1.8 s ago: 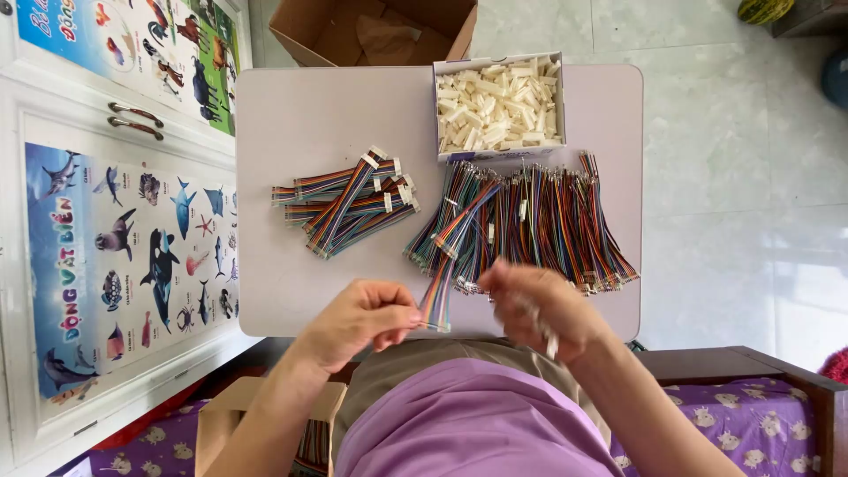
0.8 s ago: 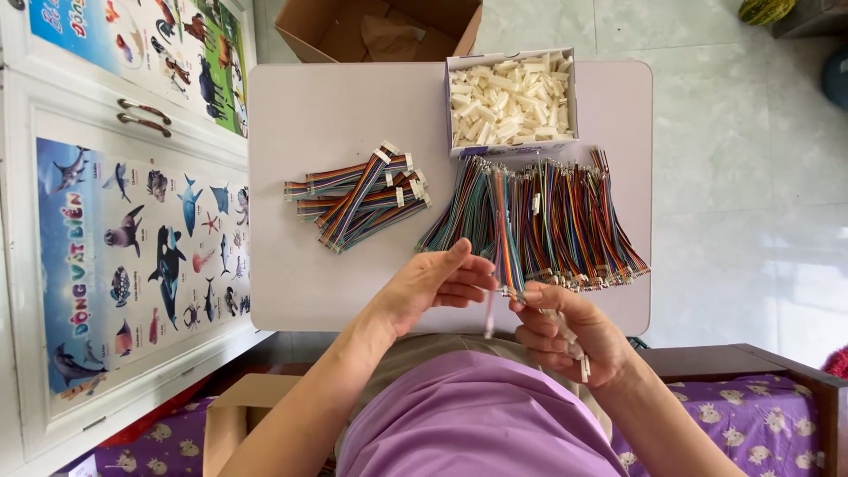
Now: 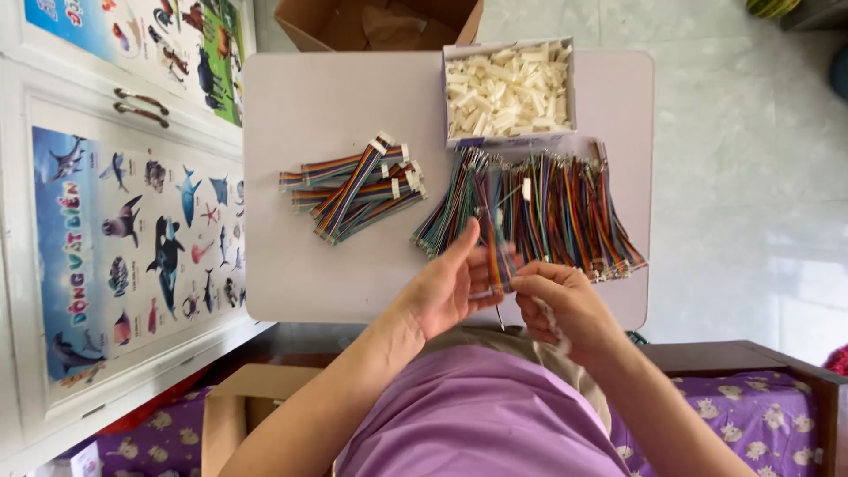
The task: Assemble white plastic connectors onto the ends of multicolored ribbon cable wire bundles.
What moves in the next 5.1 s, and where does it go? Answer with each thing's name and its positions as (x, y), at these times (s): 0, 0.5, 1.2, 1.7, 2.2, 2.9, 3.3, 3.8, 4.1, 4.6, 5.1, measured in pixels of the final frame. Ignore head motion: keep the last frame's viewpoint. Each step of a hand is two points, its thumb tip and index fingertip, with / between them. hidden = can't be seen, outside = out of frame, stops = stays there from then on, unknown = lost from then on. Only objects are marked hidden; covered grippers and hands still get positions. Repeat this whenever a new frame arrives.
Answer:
multicolored ribbon cable: (496, 241) (476, 311) (473, 226) (479, 244) (486, 302) (478, 308) (480, 320) (451, 292) (457, 318) (452, 314) (448, 296)
handful of white plastic connectors: (554, 331) (596, 375) (549, 339) (562, 365) (598, 302) (574, 259) (591, 316) (560, 277) (549, 286) (553, 300) (562, 292)
white plastic connector: hidden hidden hidden hidden hidden hidden hidden hidden (524, 247) (524, 269) (514, 253)
left hand: (468, 228)/(512, 265) (447, 217)/(498, 246) (502, 255)/(509, 247) (465, 187)/(479, 185) (522, 267)/(533, 263) (516, 264)/(529, 262) (518, 268)/(530, 266) (485, 247)/(499, 252) (497, 280)/(508, 288) (493, 277)/(508, 281) (492, 261)/(504, 263)
right hand: (519, 282)/(519, 294) (553, 356)/(563, 363) (512, 292)/(512, 304) (517, 316)/(520, 327) (550, 231)/(512, 234) (522, 240)/(511, 242) (536, 234)/(497, 247) (543, 213)/(508, 226) (530, 248)/(520, 241) (518, 272)/(500, 259) (518, 243)/(507, 250)

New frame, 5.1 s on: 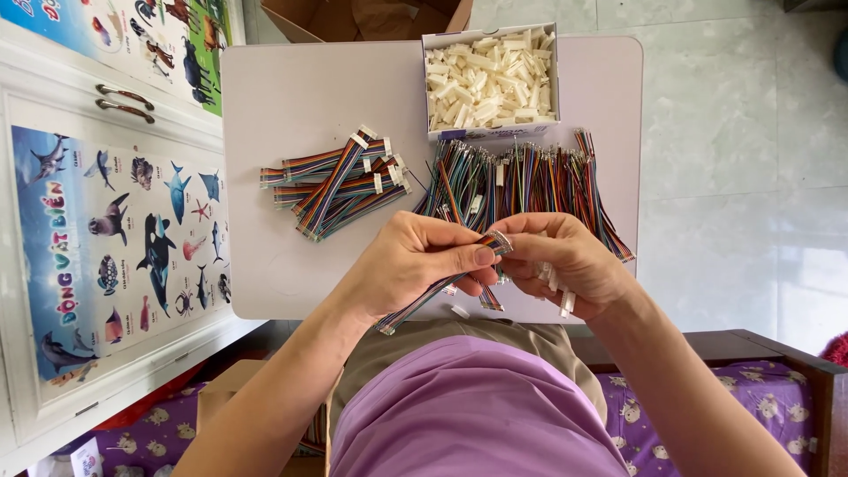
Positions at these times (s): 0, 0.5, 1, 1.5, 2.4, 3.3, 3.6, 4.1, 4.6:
multicolored ribbon cable: (436, 286) (416, 297) (415, 295) (410, 294) (408, 296) (411, 290) (427, 272) (427, 267) (430, 276)
handful of white plastic connectors: (554, 282) (563, 281) (565, 282) (560, 276) (542, 259) (519, 268) (525, 257) (524, 256) (513, 259)
white plastic connector: (505, 242) (501, 267) (502, 266) (499, 262) (493, 255) (477, 268) (482, 257) (484, 263) (477, 266)
left hand: (480, 250)/(494, 253) (484, 281)/(485, 293) (483, 277)/(484, 291) (482, 276)/(485, 284) (482, 271)/(485, 285) (467, 277)/(468, 295) (470, 266)/(463, 279) (469, 281)/(456, 290) (462, 285)/(447, 276)
right hand: (509, 232)/(498, 239) (516, 264)/(499, 256) (521, 261)/(501, 258) (515, 262)/(500, 255) (499, 263)/(494, 259) (482, 273)/(480, 271) (487, 260)/(483, 257) (493, 266)/(481, 261) (487, 263)/(476, 260)

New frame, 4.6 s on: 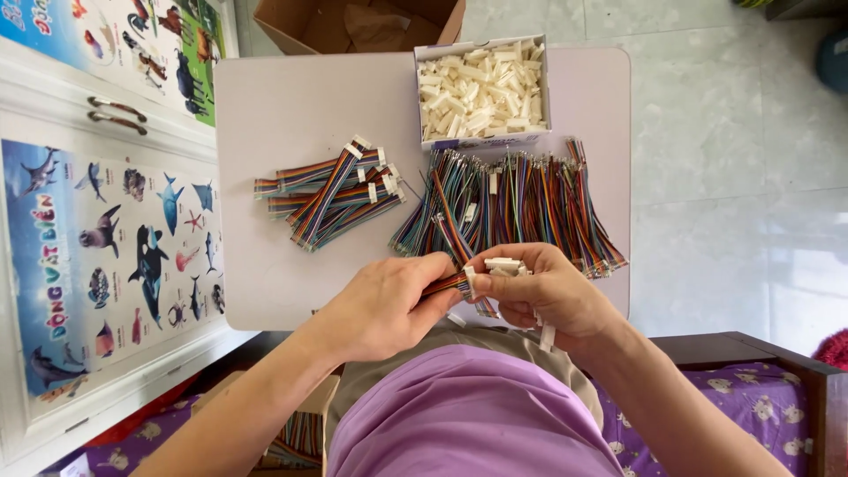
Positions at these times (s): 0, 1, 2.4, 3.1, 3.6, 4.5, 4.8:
multicolored ribbon cable: (424, 290) (418, 270) (344, 203) stops
multicolored ribbon cable: (460, 257) (460, 257) (471, 235) (449, 241) (467, 322) (437, 301) (443, 303)
handful of white plastic connectors: (507, 269) (506, 259) (525, 286) (523, 301) (561, 277) (551, 266) (541, 287)
white plastic connector: (470, 280) (461, 261) (390, 164) stops
white plastic connector: hidden hidden hidden hidden hidden (513, 236) (511, 253)
left hand: (457, 296)/(441, 287) (450, 276)/(440, 281) (495, 276)/(510, 260) (431, 187)/(453, 184) (493, 263)/(508, 261) (467, 245)/(483, 248) (481, 256)/(499, 258)
right hand: (481, 274)/(470, 270) (478, 256)/(473, 248) (500, 291)/(494, 300) (485, 313)/(489, 324) (524, 223)/(495, 243) (531, 223)/(490, 219) (510, 249)/(485, 244)

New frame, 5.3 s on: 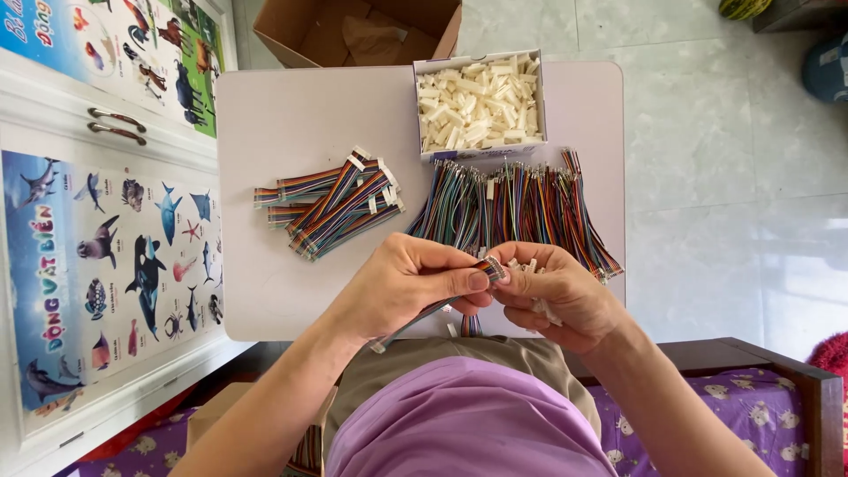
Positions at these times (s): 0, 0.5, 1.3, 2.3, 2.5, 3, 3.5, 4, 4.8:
multicolored ribbon cable: (435, 305) (405, 314) (400, 311) (397, 308) (403, 305) (408, 295) (413, 297) (410, 297) (419, 293)
handful of white plastic connectors: (535, 289) (539, 284) (531, 271) (526, 276) (528, 278) (526, 270) (517, 274) (508, 286) (513, 270)
white plastic connector: (504, 270) (489, 284) (480, 284) (481, 289) (486, 291) (481, 278) (473, 275) (467, 293) (470, 269)
left hand: (474, 273)/(487, 272) (469, 291)/(469, 304) (468, 292)/(466, 303) (470, 299)/(466, 309) (473, 306)/(470, 315) (469, 286)/(470, 302) (467, 287)/(462, 302) (461, 294)/(462, 314) (461, 281)/(450, 292)
right hand: (505, 269)/(493, 269) (507, 283)/(495, 274) (491, 285)/(481, 274) (491, 294)/(481, 285) (499, 290)/(487, 286) (490, 280)/(487, 276) (480, 277)/(475, 274) (470, 295)/(469, 292) (476, 274)/(473, 270)

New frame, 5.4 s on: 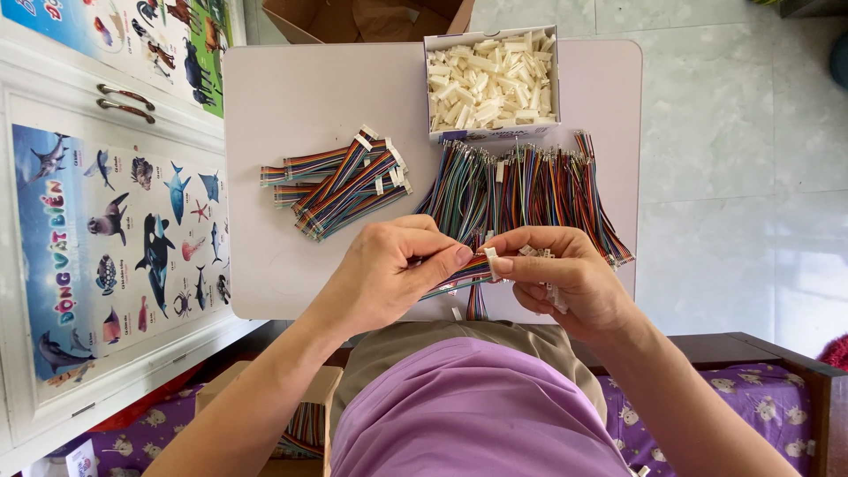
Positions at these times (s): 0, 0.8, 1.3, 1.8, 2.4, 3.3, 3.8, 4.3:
multicolored ribbon cable: (431, 284) (405, 276) (337, 210) (350, 189) stops
multicolored ribbon cable: (476, 253) (476, 253) (476, 253) (467, 252) (454, 214) (464, 291) (459, 299) (434, 272)
handful of white plastic connectors: (541, 268) (529, 260) (573, 245) (551, 259) (526, 276) (541, 253) (551, 237) (542, 256)
white plastic connector: (492, 264) (483, 263) (391, 184) (392, 172) (392, 152) stops
left hand: (465, 258)/(463, 259) (462, 257)/(459, 259) (407, 192)/(401, 177) (451, 193)/(444, 201) (474, 228)/(488, 219) (490, 248)/(506, 247) (496, 250)/(511, 255) (463, 231)/(479, 237)
right hand: (502, 260)/(489, 254) (489, 266)/(482, 255) (565, 185)/(534, 206) (493, 303)/(487, 306) (486, 286)/(480, 293) (508, 221)/(483, 227) (499, 221)/(479, 230) (538, 211)/(499, 209)

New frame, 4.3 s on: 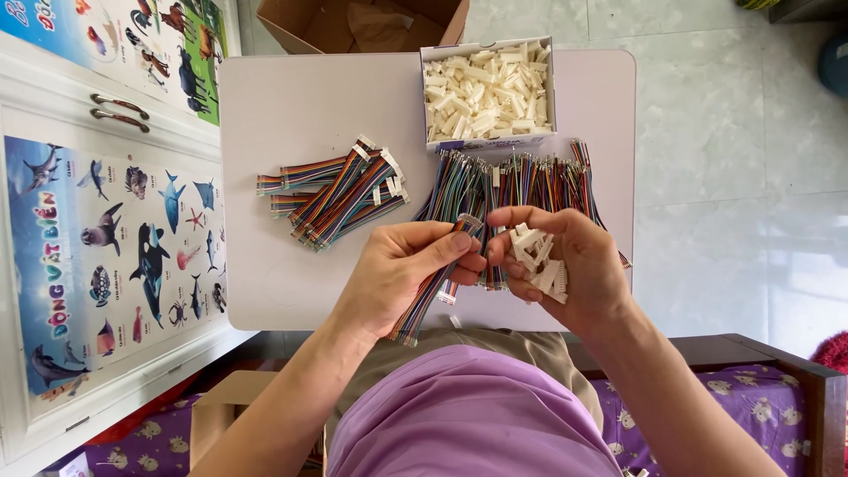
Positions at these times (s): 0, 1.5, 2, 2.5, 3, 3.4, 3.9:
multicolored ribbon cable: (432, 282) (410, 308) stops
handful of white plastic connectors: (539, 262) (558, 300) (566, 300) (565, 299) (559, 292) (544, 268) (531, 265)
left hand: (461, 238)/(477, 244) (477, 285)/(476, 302) (479, 280)/(478, 296) (479, 287)/(475, 302) (479, 284)/(476, 300) (478, 279)/(476, 295) (478, 278)/(473, 291)
right hand: (535, 218)/(496, 216) (513, 269)/(496, 265) (517, 268)/(501, 264) (515, 271)/(497, 265) (509, 267)/(495, 264) (505, 273)/(494, 267) (489, 270)/(484, 267)

